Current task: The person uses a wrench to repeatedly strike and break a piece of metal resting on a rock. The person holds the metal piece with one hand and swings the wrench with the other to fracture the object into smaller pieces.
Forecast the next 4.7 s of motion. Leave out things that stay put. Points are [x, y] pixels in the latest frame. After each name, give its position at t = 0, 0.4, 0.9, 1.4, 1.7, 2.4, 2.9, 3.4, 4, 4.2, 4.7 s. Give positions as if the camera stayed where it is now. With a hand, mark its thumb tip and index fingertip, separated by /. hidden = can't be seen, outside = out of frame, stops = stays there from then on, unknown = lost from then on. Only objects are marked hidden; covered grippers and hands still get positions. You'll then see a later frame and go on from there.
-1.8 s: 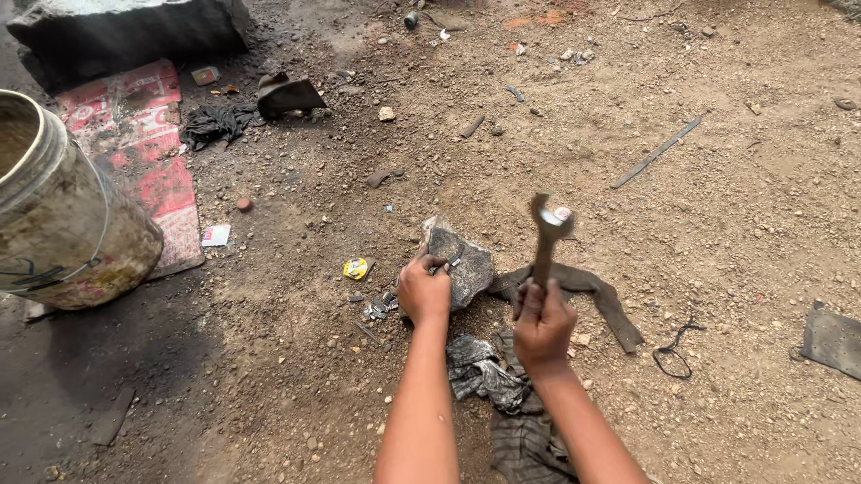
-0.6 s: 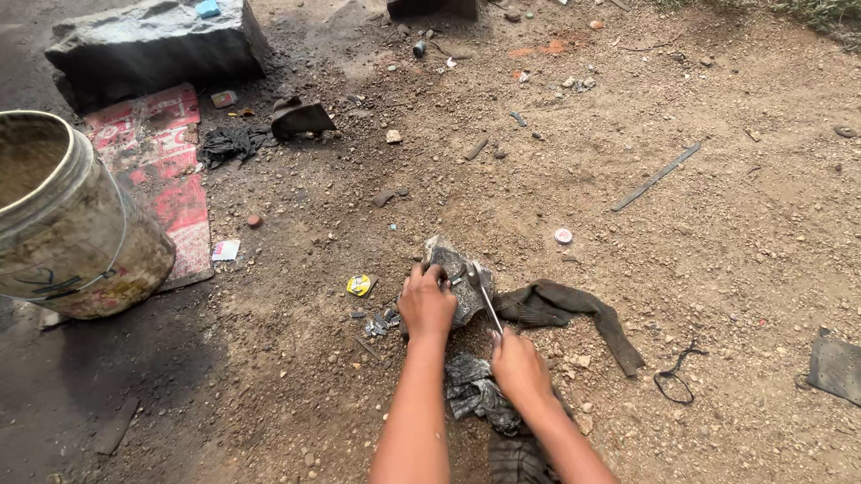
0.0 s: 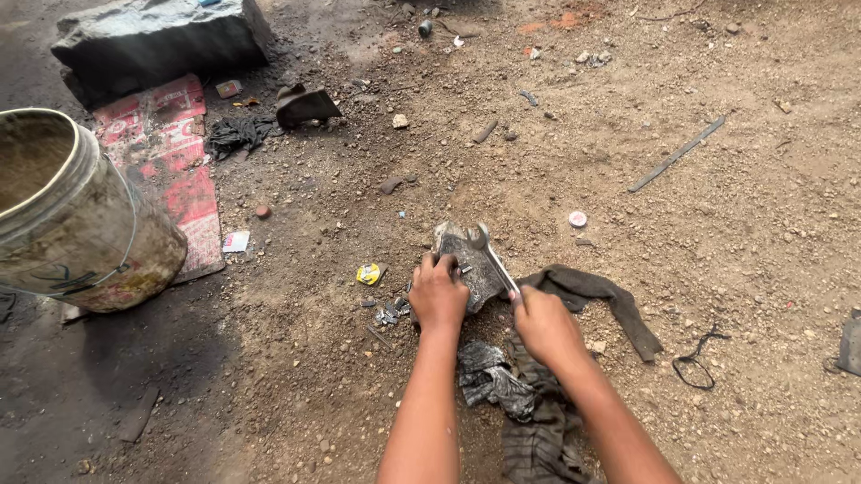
silver open-end wrench: [509, 281] [584, 223] [571, 284] [571, 284] [565, 291] [576, 299] [516, 273] [491, 294] [487, 297] [500, 288] [524, 226]
small shiny metal piece: [464, 270] [460, 269] [463, 268] [454, 277] [453, 274] [449, 266] [454, 263] [453, 265] [449, 264] [447, 266] [450, 278]
left hand: [447, 279]/[446, 265] [449, 276]/[445, 263] [446, 278]/[440, 263] [447, 280]/[441, 267] [445, 281]/[437, 266] [449, 279]/[441, 264] [450, 277]/[442, 267] [448, 274]/[443, 268] [449, 274]/[443, 269] [447, 276]/[440, 268] [401, 259]/[381, 247]
right hand: [509, 293]/[513, 306] [582, 256]/[581, 270] [614, 392]/[614, 376] [573, 326]/[583, 321] [410, 300]/[417, 284] [576, 338]/[593, 336] [532, 310]/[527, 318] [507, 326]/[500, 334] [502, 322]/[502, 322] [511, 314]/[508, 305] [537, 264]/[535, 279]

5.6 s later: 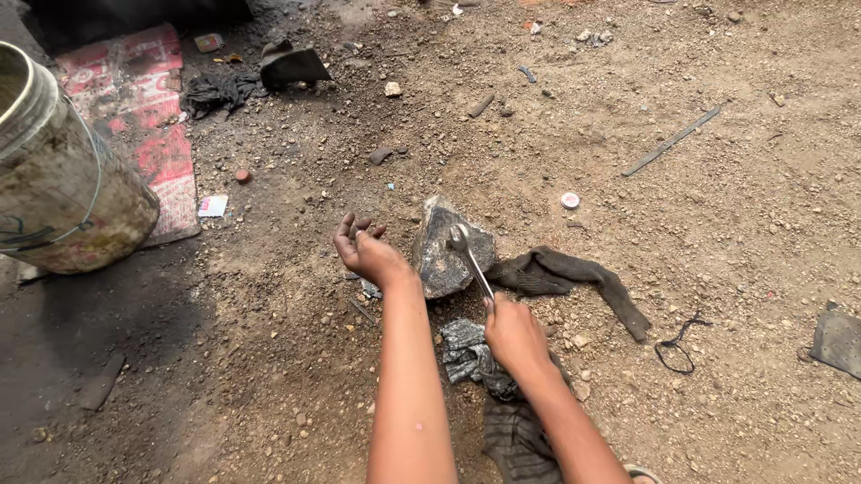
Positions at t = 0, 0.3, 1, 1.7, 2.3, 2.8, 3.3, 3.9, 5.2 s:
silver open-end wrench: [480, 277] [529, 222] [610, 235] [584, 275] [580, 278] [579, 278] [581, 277] [574, 282] [572, 294]
left hand: [362, 226]/[357, 206] [352, 207]/[352, 194] [469, 252]/[468, 237] [371, 278]/[361, 271] [362, 267]/[344, 258] [333, 254]/[329, 251] [379, 262]/[371, 269] [455, 203]/[429, 189] [452, 214]/[432, 207]
right hand: [492, 302]/[496, 309] [534, 254]/[531, 275] [609, 255]/[595, 276] [581, 291]/[582, 302] [580, 290]/[578, 298] [581, 292]/[584, 294] [585, 290]/[581, 297] [578, 302]/[601, 291] [491, 219]/[491, 186]

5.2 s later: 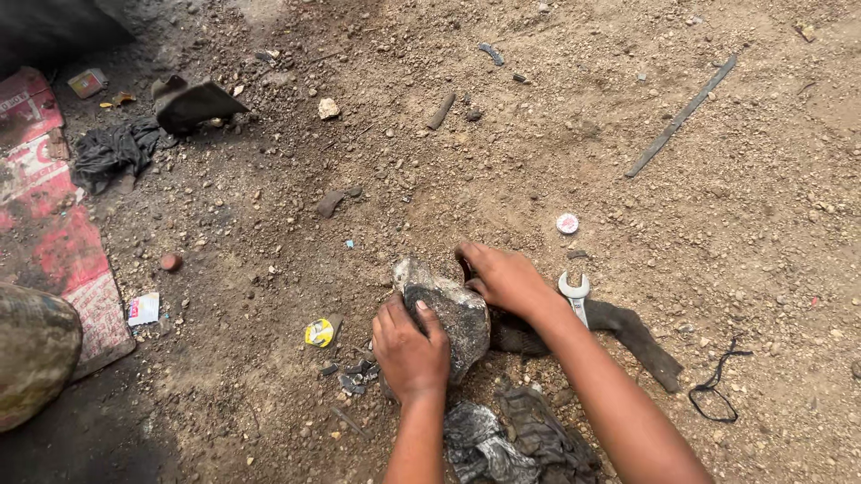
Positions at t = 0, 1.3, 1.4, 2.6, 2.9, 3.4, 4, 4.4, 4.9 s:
silver open-end wrench: [581, 320] [581, 320] [581, 320] [574, 312] [559, 298] [505, 332] [522, 287] [464, 361] [516, 308]
small dark metal strip: [465, 265] [453, 324] [451, 318] [406, 368] [441, 360] [430, 344] [427, 358] stops
left hand: [420, 306]/[395, 297] [410, 308]/[387, 303] [412, 322]/[389, 307] [424, 349]/[420, 330] [426, 346]/[422, 329] [421, 339]/[404, 315] [416, 332]/[397, 315] stops
right hand: [469, 285]/[460, 246] [450, 319]/[462, 312] [448, 312]/[463, 312] [571, 355]/[590, 342] [562, 345]/[554, 332] [518, 370]/[507, 370] [539, 360]/[528, 341] [481, 404]/[488, 405] [535, 367]/[510, 357]

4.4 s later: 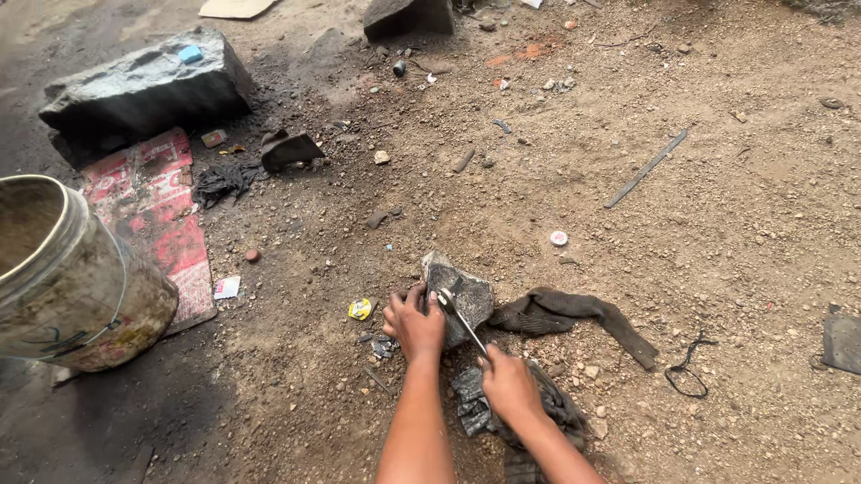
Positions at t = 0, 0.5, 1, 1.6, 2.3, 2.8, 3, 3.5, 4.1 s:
silver open-end wrench: [470, 332] [509, 254] [490, 304] [475, 332] [500, 302] [471, 320] [525, 301] [625, 332] [622, 333]
left hand: [434, 302]/[425, 294] [433, 300]/[422, 294] [419, 297]/[404, 292] [399, 299]/[385, 298] [397, 307]/[390, 304] [400, 305]/[396, 307] [401, 303]/[395, 305] [402, 306]/[395, 310] [400, 306]/[396, 312]
right hand: [481, 358]/[486, 364] [520, 280]/[504, 282] [490, 311]/[483, 312] [485, 350]/[483, 323] [491, 324]/[488, 282] [483, 343]/[478, 314] [535, 329]/[536, 312] [579, 319]/[581, 292] [547, 318]/[551, 299]

